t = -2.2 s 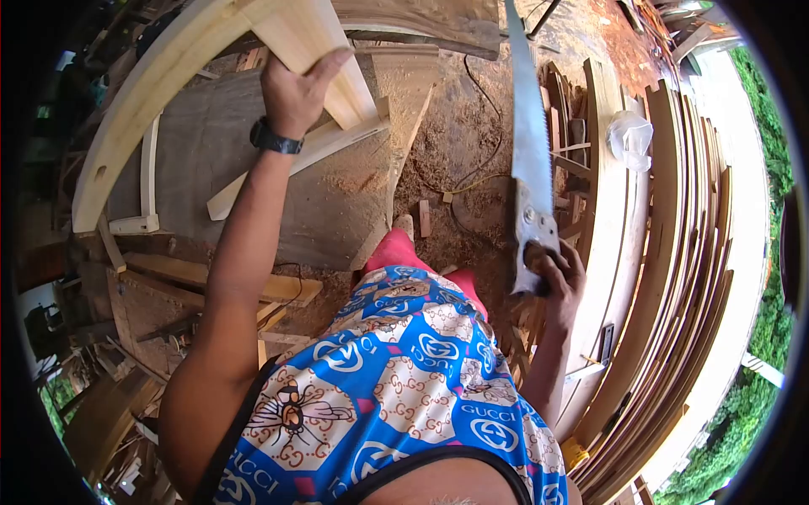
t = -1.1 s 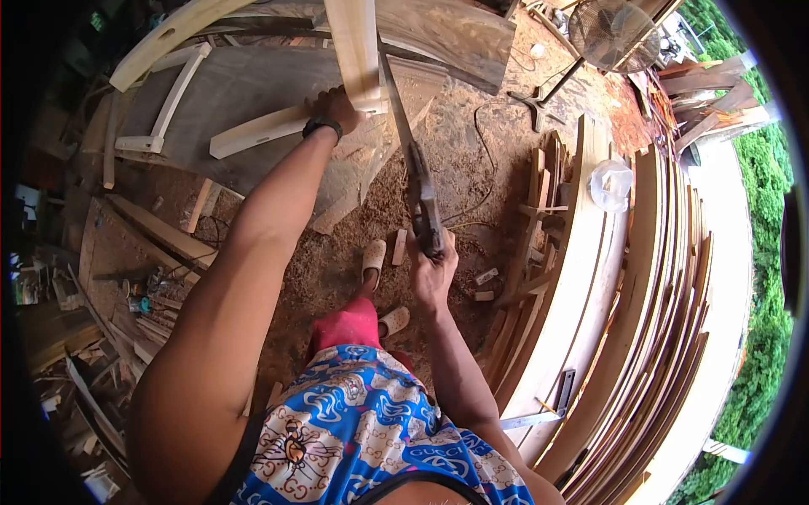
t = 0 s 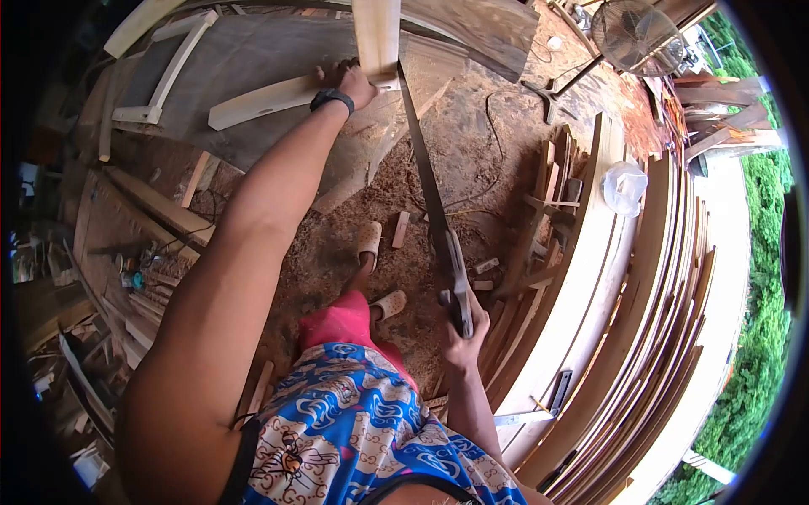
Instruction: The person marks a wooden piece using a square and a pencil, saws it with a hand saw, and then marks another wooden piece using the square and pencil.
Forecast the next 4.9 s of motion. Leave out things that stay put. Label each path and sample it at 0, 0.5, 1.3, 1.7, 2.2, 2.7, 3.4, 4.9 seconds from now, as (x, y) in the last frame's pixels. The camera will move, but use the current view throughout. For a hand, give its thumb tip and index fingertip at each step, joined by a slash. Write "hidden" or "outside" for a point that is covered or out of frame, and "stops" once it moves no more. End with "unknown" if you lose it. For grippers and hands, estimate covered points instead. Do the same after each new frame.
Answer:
hand saw: (434, 208) (418, 134) (422, 158) (429, 189) (428, 222) (417, 152) (421, 182) (425, 228)
right hand: (442, 305)/(448, 279) (420, 199)/(427, 180) (423, 233)/(442, 200) (433, 273)/(450, 236) (437, 340)/(453, 307) (420, 233)/(438, 200) (424, 255)/(441, 223) (434, 340)/(452, 304)

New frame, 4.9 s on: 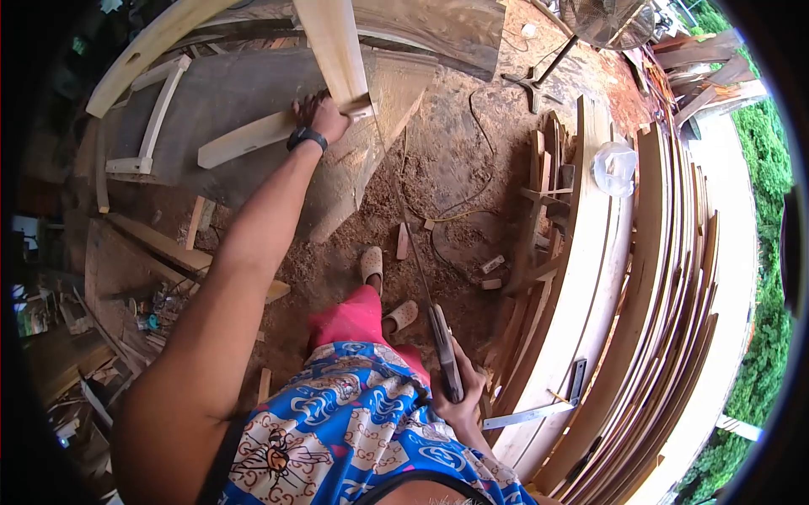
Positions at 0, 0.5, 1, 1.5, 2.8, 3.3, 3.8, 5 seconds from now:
hand saw: (415, 252) (393, 183) (379, 124) (386, 151) (377, 123) (390, 176) (408, 243) (370, 98)
U-shaped wooden frame with wide crosspiece: (334, 44) (328, 39) (332, 42) (326, 28) (336, 44) (333, 37) (329, 22) (333, 27)
left hand: (347, 113)/(332, 92) (347, 111)/(330, 90) (351, 111)/(335, 91) (362, 108)/(348, 90) (365, 99)/(343, 89) (352, 91)/(335, 86) (351, 90)/(330, 88) (352, 85)/(346, 83)
right hand: (437, 361)/(451, 324) (401, 264)/(417, 225) (390, 184)/(402, 156) (390, 223)/(411, 196) (381, 183)/(398, 166) (399, 251)/(417, 220) (427, 361)/(449, 321) (367, 138)/(388, 119)

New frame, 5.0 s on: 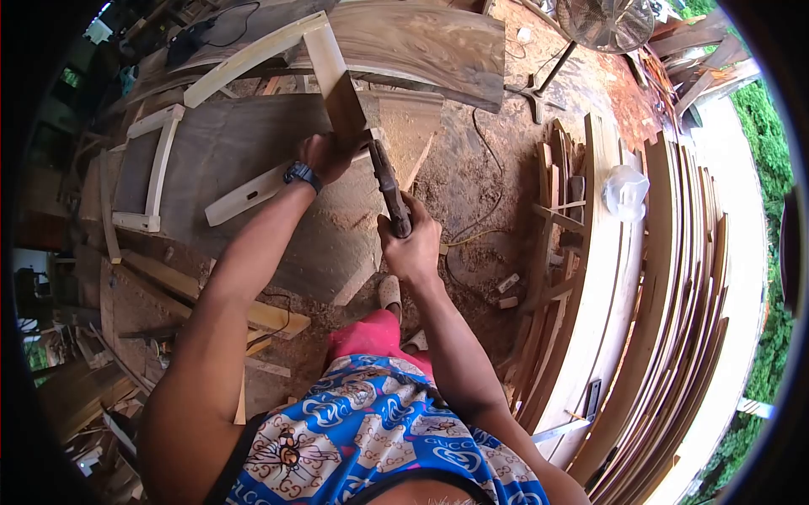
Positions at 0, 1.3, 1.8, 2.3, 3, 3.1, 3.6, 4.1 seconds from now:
hand saw: (383, 170) (430, 315) (429, 321) (396, 219) (390, 200) (396, 212) (417, 265) (450, 367)
U-shaped wooden frame with wide crosspiece: (332, 78) (349, 113) (353, 106) (352, 111) (347, 115) (355, 122) (373, 155) (373, 142)
left hand: (359, 143)/(353, 140) (354, 148)/(344, 152) (357, 134)/(344, 136) (356, 144)/(346, 143) (365, 161)/(360, 155) (374, 171)/(368, 164) (388, 207)/(369, 203) (376, 185)/(366, 185)
right hand: (385, 217)/(403, 191) (450, 422)/(464, 396) (444, 426)/(457, 403) (410, 301)/(424, 282) (402, 272)/(415, 260) (407, 287)/(421, 271) (422, 341)/(437, 315) (455, 457)/(469, 436)

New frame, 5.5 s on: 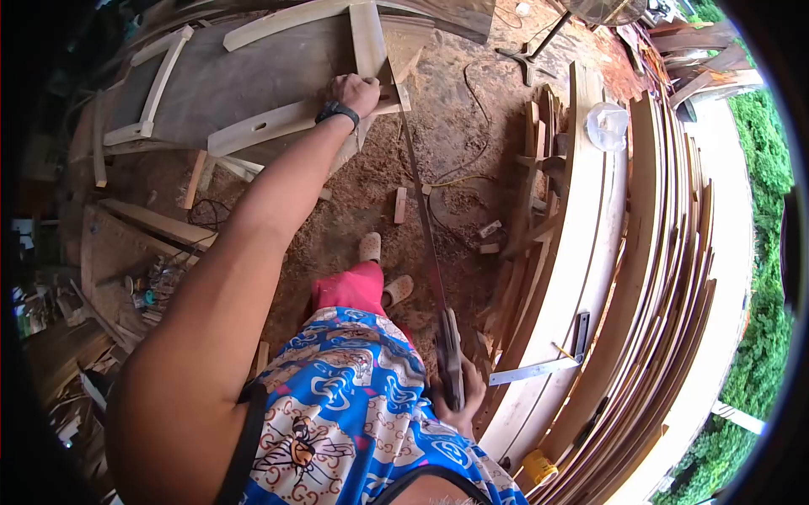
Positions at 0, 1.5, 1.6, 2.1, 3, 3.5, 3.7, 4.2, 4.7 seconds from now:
hand saw: (430, 246) (419, 182) (404, 99) (416, 227) (427, 204) (429, 221) (405, 107) (426, 200) (433, 260)
left hand: (370, 77)/(361, 82) (370, 77)/(358, 85) (374, 79)/(358, 85) (372, 73)/(362, 85) (364, 93)/(355, 84) (373, 109)/(354, 82) (372, 111)/(357, 83) (376, 107)/(355, 85) (379, 107)/(355, 84)
right hand: (436, 358)/(454, 325) (422, 265)/(437, 240) (404, 173)/(416, 166) (406, 312)/(432, 277) (422, 301)/(449, 264) (437, 315)/(453, 282) (407, 181)/(423, 165) (434, 288)/(451, 256) (438, 363)/(456, 334)

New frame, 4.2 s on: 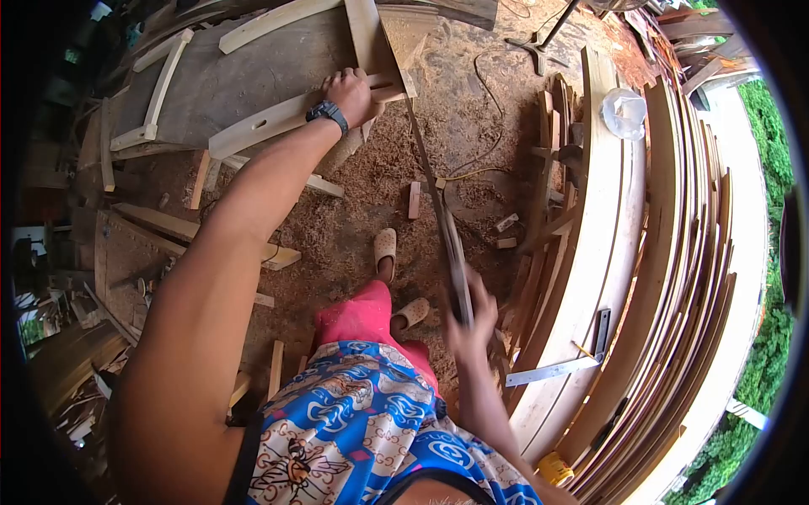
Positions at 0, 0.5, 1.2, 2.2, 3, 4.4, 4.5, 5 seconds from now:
hand saw: (434, 189) (443, 255) (444, 276) (409, 95) (424, 163) (432, 210) (443, 285) (424, 120)
right hand: (445, 285)/(463, 250) (450, 367)/(469, 335) (453, 372)/(471, 341) (412, 175)/(428, 157) (432, 257)/(445, 236) (437, 298)/(456, 264) (449, 362)/(467, 328) (428, 205)/(444, 184)

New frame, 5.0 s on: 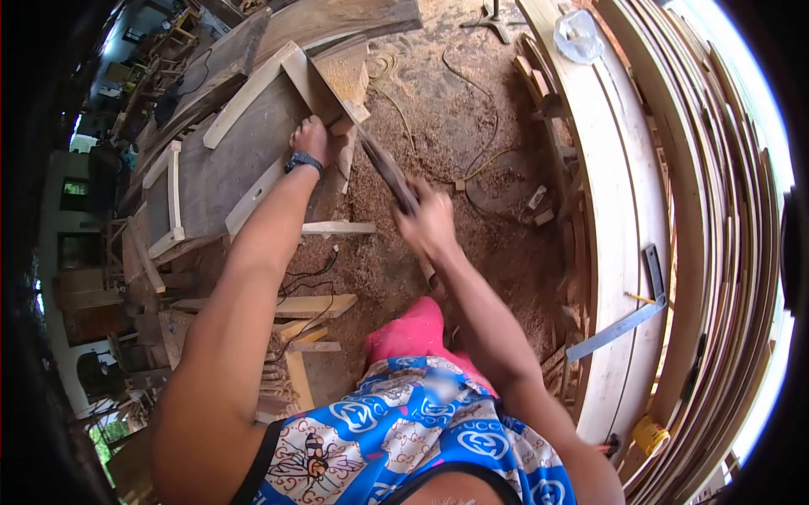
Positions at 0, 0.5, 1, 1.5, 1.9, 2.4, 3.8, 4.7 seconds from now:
hand saw: (367, 141) (374, 150) (455, 260) (423, 219) (372, 145) (450, 255) (447, 248) (610, 192)
right hand: (402, 212)/(413, 188) (413, 213)/(416, 184) (486, 323)/(491, 289) (459, 285)/(464, 250) (406, 206)/(411, 176) (480, 323)/(487, 287) (477, 309)/(481, 274) (609, 314)/(601, 297)

